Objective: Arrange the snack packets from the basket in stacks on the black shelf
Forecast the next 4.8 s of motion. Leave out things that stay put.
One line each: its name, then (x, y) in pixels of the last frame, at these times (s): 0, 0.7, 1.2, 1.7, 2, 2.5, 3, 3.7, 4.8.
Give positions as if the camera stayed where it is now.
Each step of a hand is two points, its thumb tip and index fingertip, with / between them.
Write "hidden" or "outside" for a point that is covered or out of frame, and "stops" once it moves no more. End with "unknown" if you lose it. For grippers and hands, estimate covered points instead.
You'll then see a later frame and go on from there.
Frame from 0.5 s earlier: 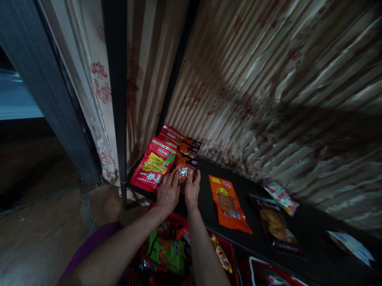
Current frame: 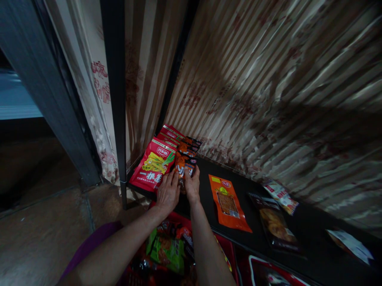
left hand: (177, 186)/(179, 173) (177, 189)/(180, 174) (177, 187)/(179, 173) (176, 188)/(180, 172) (176, 188)/(180, 174) (176, 188)/(179, 175) (176, 189)/(179, 175) (167, 187)/(175, 175) (167, 187)/(174, 177)
right hand: (187, 168)/(195, 165) (188, 171)/(190, 171) (188, 169)/(188, 170) (184, 168)/(187, 158) (182, 166)/(186, 157) (183, 162)/(188, 156) (183, 164)/(186, 156) (186, 180)/(191, 171) (184, 189)/(192, 179)

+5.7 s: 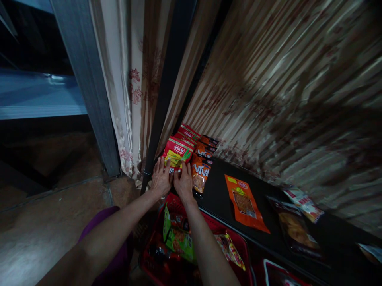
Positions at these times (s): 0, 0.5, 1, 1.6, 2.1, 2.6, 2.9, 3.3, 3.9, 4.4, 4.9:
left hand: (171, 173)/(169, 160) (172, 169)/(172, 157) (171, 170)/(172, 157) (175, 170)/(172, 156) (177, 170)/(172, 158) (178, 170)/(174, 156) (179, 171)/(174, 158) (177, 171)/(174, 159) (174, 173)/(173, 159) (174, 174)/(173, 160) (180, 175)/(180, 163)
right hand: (178, 171)/(181, 161) (177, 169)/(180, 159) (176, 157)/(177, 148) (172, 149)/(174, 142) (169, 146)/(169, 140) (168, 144)/(171, 138) (169, 144)/(172, 138) (174, 151)/(176, 144) (174, 157)/(177, 151) (175, 159)/(178, 151) (197, 185)/(201, 176)

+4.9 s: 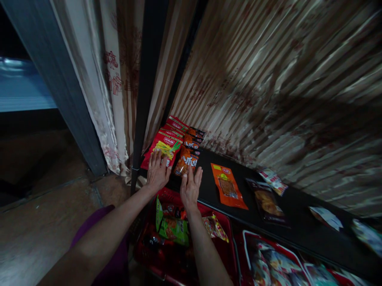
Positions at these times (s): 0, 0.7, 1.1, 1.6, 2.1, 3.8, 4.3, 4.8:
orange and black snack packet: hidden hidden hidden hidden hidden hidden (207, 259) (204, 278)
left hand: (169, 167)/(168, 155) (181, 177)/(183, 167) (180, 178)/(184, 167) (178, 177)/(182, 167) (174, 178)/(181, 166) unknown

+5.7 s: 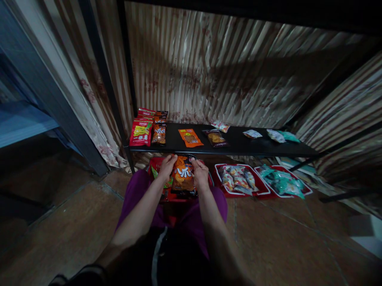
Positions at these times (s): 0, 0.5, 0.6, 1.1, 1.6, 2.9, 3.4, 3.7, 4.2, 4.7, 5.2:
orange and black snack packet: (184, 174) (183, 177) (183, 177) (186, 176) (188, 177) (176, 164) (173, 164) (174, 165) (177, 164) (180, 168) (182, 164)
left hand: (179, 155)/(179, 157) (177, 157)/(178, 161) (177, 158)/(178, 161) (177, 165)/(179, 168) (186, 185)/(185, 176) (173, 162)/(173, 161) (167, 148)/(165, 151) (163, 148)/(162, 151) stops
right hand: (192, 158)/(191, 160) (192, 159)/(190, 162) (192, 159)/(190, 162) (197, 160)/(196, 162) (200, 162)/(198, 164) (185, 174)/(185, 169) (183, 182)/(182, 169) (185, 182)/(184, 170) (191, 174)/(194, 170) (193, 174)/(194, 170) (197, 167)/(199, 169)

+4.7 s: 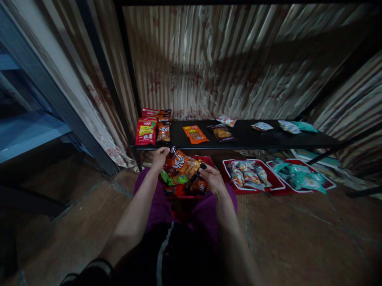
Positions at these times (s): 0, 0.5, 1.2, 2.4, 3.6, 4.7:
orange and black snack packet: (184, 164) (186, 160) (180, 158) (173, 163) (192, 178) (179, 167)
left hand: (170, 150)/(169, 149) (167, 149)/(168, 149) (166, 143)/(165, 150) (160, 145)/(161, 151) (187, 166)/(188, 167) (178, 161)/(176, 163)
right hand: (198, 169)/(199, 166) (202, 162)/(204, 164) (195, 168)/(192, 163) (190, 173)/(187, 171) (205, 162)/(206, 161) (190, 171)/(190, 168)

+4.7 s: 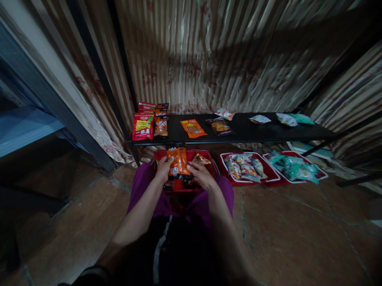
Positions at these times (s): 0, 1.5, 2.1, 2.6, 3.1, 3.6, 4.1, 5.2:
orange and black snack packet: (177, 161) (180, 154) (179, 155) (183, 156) (185, 155) (187, 158) (187, 157) (186, 153)
left hand: (176, 156)/(174, 158) (181, 165)/(176, 151) (182, 166)/(176, 152) (179, 156)/(179, 153) (181, 156)/(183, 154) (183, 158)/(186, 155) (187, 165)/(189, 156) (183, 153)/(182, 151)
right hand: (188, 165)/(188, 163) (188, 168)/(191, 153) (189, 172)/(185, 155) (186, 165)/(187, 155) (183, 166)/(186, 155) (188, 166)/(188, 158) (192, 166)/(190, 163) (192, 152)/(189, 153)

